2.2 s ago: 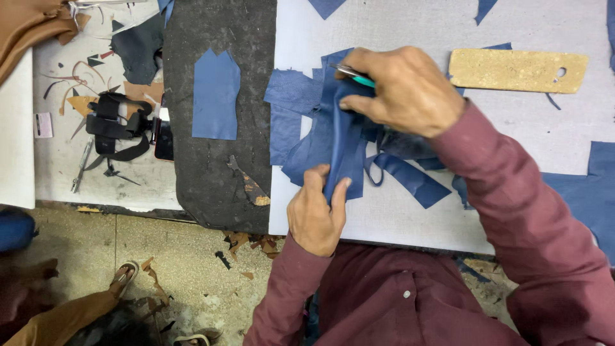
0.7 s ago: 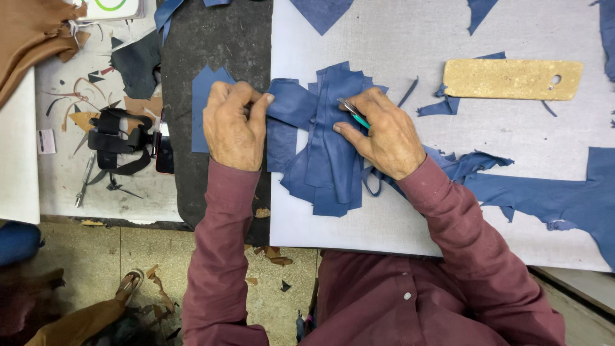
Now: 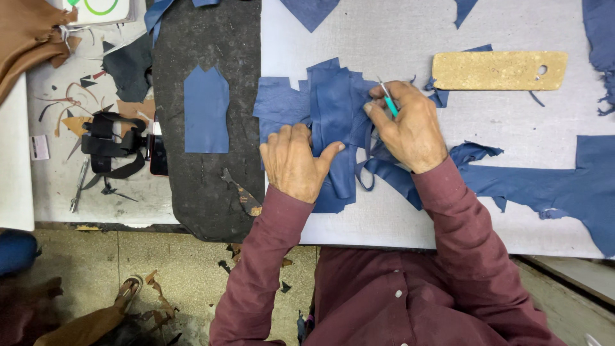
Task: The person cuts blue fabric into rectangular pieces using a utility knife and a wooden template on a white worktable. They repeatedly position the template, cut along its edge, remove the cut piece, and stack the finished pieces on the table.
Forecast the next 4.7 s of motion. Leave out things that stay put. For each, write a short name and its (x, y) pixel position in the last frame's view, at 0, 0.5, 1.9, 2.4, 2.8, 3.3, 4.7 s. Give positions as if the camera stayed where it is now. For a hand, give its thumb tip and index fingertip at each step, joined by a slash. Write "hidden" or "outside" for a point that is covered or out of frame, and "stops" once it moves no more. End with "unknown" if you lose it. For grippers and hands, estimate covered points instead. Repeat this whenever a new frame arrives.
teal utility knife: (389, 102) (381, 110) outside (361, 130) (335, 162) (409, 168) (361, 142)
bunch of cut blue fabric pieces: (333, 139) (334, 143) (303, 160) (233, 220) (283, 197) (307, 170) (269, 185)
rectangular blue fabric piece: hidden hidden (386, 22) (339, 190) hidden hidden hidden
rectangular blue fabric piece: hidden hidden hidden (241, 211) (299, 188) (366, 153) (329, 123)
left hand: (341, 148)/(309, 139) (336, 153)/(312, 143) (305, 164)/(292, 140) (234, 231)/(220, 204) (279, 204)/(265, 173) (305, 170)/(301, 143) (269, 192)/(264, 170)
right hand: (367, 109)/(376, 95) (363, 128)/(378, 123) (453, 6)/outside (341, 147)/(332, 131) (310, 173)/(318, 162) (377, 156)/(376, 149) (339, 139)/(352, 145)

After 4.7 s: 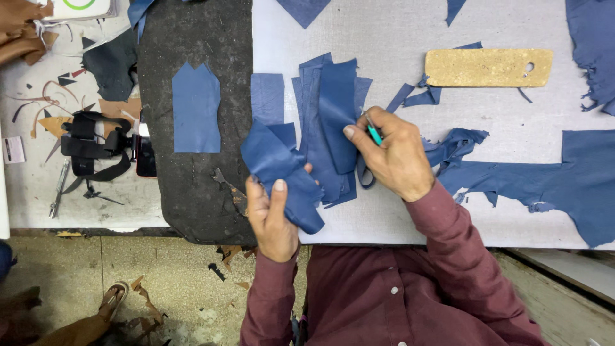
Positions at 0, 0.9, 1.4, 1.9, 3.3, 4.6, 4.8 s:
teal utility knife: (373, 132) (382, 174) (376, 109) (372, 112) (577, 244) outside outside
long tapered blue fabric sheet: (567, 185) (567, 185) (567, 185) (567, 185) (567, 185) outside outside
bunch of cut blue fabric pieces: (281, 175) (278, 202) (324, 161) (327, 132) (345, 117) stops
rectangular blue fabric piece: (338, 113) (320, 124) hidden hidden hidden hidden hidden
bunch of blue fabric scraps: (454, 146) (454, 146) (454, 146) (454, 146) (512, 151) (449, 135) (449, 135)
left hand: (280, 183)/(273, 161) (276, 206)/(266, 175) (319, 180)/(304, 153) (316, 167)/(301, 145) (465, 170)/(470, 133) outside (604, 268)/outside
right hand: (351, 128)/(363, 135) (349, 175)/(350, 158) (340, 112)/(353, 113) (338, 116)/(354, 109) (560, 230)/(575, 225) outside outside

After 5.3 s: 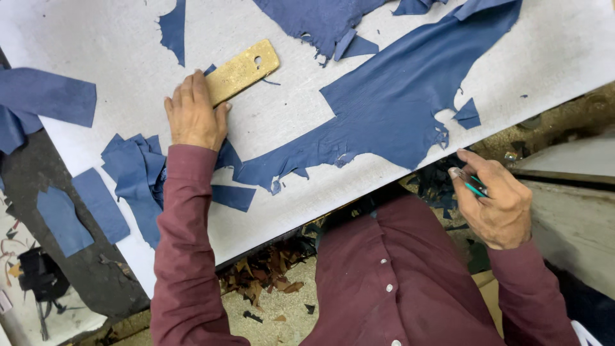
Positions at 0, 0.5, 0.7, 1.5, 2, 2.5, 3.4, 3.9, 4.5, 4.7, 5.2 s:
teal utility knife: (473, 186) (448, 173) (452, 159) (452, 162) (353, 115) (371, 120) (444, 124) (428, 137) (411, 151) (405, 156) (497, 149)
rectangular tan template with round hole: (234, 75) (259, 82) (353, 117) (372, 127) (373, 129) (370, 129) (386, 122) (385, 131) (397, 129) (399, 124) (392, 127)
left hand: (229, 104)/(198, 67) (256, 109)/(231, 77) (330, 144)/(316, 103) (330, 158)/(324, 131) (430, 206)/(396, 143) (421, 209)/(388, 145) (386, 139)/(418, 114) (379, 116)/(409, 114) (375, 131)/(412, 116) (381, 124)/(412, 111) (360, 155)/(375, 130)
right hand: (456, 173)/(464, 151) (431, 160)/(445, 137) (430, 145)/(441, 119) (444, 164)/(452, 129) (377, 130)/(362, 103) (354, 133)/(342, 115) (443, 147)/(449, 126) (330, 158)/(333, 145) (359, 164)/(350, 150) (358, 163)/(351, 151) (474, 145)/(488, 126)

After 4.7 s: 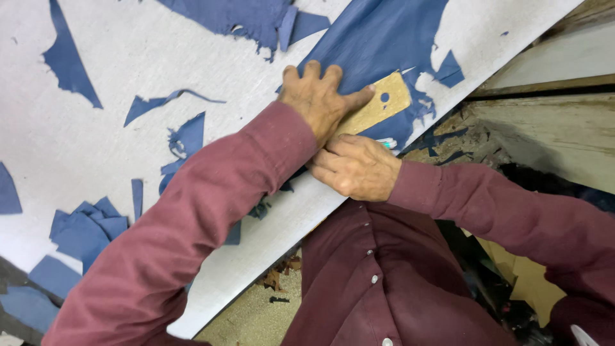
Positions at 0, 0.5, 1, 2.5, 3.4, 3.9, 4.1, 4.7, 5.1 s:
teal utility knife: (382, 144) (477, 105) (403, 108) (290, 194) (292, 161) (421, 120) (415, 120) (441, 106) (485, 104)
rectangular tan template with round hole: (363, 111) (359, 121) (217, 166) (217, 166) (243, 162) (373, 96) (365, 98) (385, 66) (430, 69)
rectangular blue fabric piece: hidden hidden (328, 134) (103, 318) stops
bunch of blue fabric scraps: (173, 220) (173, 220) (173, 220) (191, 204) (290, 193) (296, 184) (296, 184) (296, 184) (266, 190)
left hand: (343, 117)/(371, 90) (334, 159)/(340, 128) (302, 173)/(264, 158) (184, 232)/(170, 225) (245, 222)/(226, 214) (65, 81)/(54, 83) (218, 197)/(218, 189) (187, 234)/(185, 231) (256, 209)/(246, 206)
right hand: (335, 169)/(324, 160) (450, 107)/(461, 83) (390, 114)/(396, 105) (289, 196)/(278, 182) (281, 175)/(288, 155) (390, 118)/(396, 109) (387, 120)/(392, 110) (407, 103)/(416, 94) (454, 96)/(458, 84)

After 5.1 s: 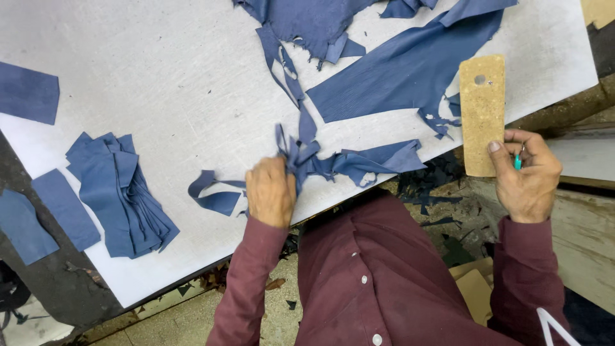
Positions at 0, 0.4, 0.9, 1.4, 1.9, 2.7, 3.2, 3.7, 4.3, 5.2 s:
teal utility knife: (519, 161) (491, 187) (467, 141) (491, 155) (515, 168) outside (597, 274) outside (597, 67) (470, 86)
rectangular tan template with round hole: (482, 115) (449, 148) (435, 130) (427, 139) (463, 131) outside (573, 224) (591, 171) outside (588, 57)
long tapered blue fabric sheet: (399, 75) (399, 75) (399, 75) (399, 75) (399, 75) (399, 75) (399, 75) (399, 75) (416, 90) outside
large ragged purple-blue hide: (312, 21) (312, 21) (312, 21) (312, 21) hidden hidden hidden (354, 70) outside outside
bunch of blue fabric scraps: (306, 161) (328, 207) (300, 189) (305, 198) (286, 208) hidden hidden hidden hidden hidden
triangular blue fabric offcut: (394, 158) (394, 158) (394, 158) (394, 158) (394, 158) (382, 169) (433, 210) hidden hidden hidden
left hand: (290, 173)/(284, 167) (329, 155)/(293, 132) (287, 162)/(266, 146) (299, 140)/(300, 139) (279, 179)/(262, 171) (384, 194)/(354, 158) (423, 280)/(429, 266) (386, 119)/(361, 83) (325, 97)/(283, 82) outside
right hand: (494, 145)/(501, 137) (465, 177)/(469, 163) (452, 142)/(460, 118) (322, 129)/(309, 109) (478, 150)/(503, 139) outside (572, 250)/(579, 252) (614, 164)/(611, 165) (550, 66)/(594, 31) outside

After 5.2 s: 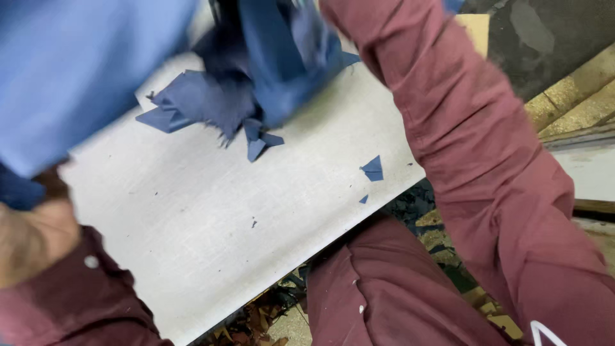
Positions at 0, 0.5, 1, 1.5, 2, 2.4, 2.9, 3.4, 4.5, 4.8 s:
teal utility knife: (352, 162) (273, 194) (260, 155) (227, 208) (236, 201) (265, 196) (277, 208) (362, 154) (369, 147) (370, 145)
rectangular tan template with round hole: (453, 112) (445, 126) stops
long tapered blue fabric sheet: (82, 77) (168, 250) (184, 230) (163, 252) (178, 240) (196, 230) (196, 230) (196, 230) (137, 199) (153, 209)
large ragged purple-blue hide: (216, 96) (230, 37) (230, 37) (230, 37) (230, 37) (230, 37) (230, 37) (230, 37) (230, 37) hidden
long wide blue fabric strip: outside outside outside outside outside outside (109, 207) (271, 198) (319, 144) (319, 144)
left hand: (77, 155)/(67, 147) (119, 269)/(116, 264) (176, 255)/(126, 253) (269, 234)/(211, 206) (195, 257)/(135, 251) (43, 237)/outside (133, 226)/(125, 228) (187, 210)/(188, 209) (139, 186)/(116, 174) (270, 206)/(253, 184)
right hand: (244, 12)/(254, 9) (233, 188)/(237, 171) (253, 154)/(258, 144) (226, 184)/(205, 182) (222, 204)/(206, 184) (255, 192)/(245, 179) (253, 224)/(245, 180) (342, 170)/(340, 165) (450, 80)/(469, 65) (340, 147)/(345, 142)

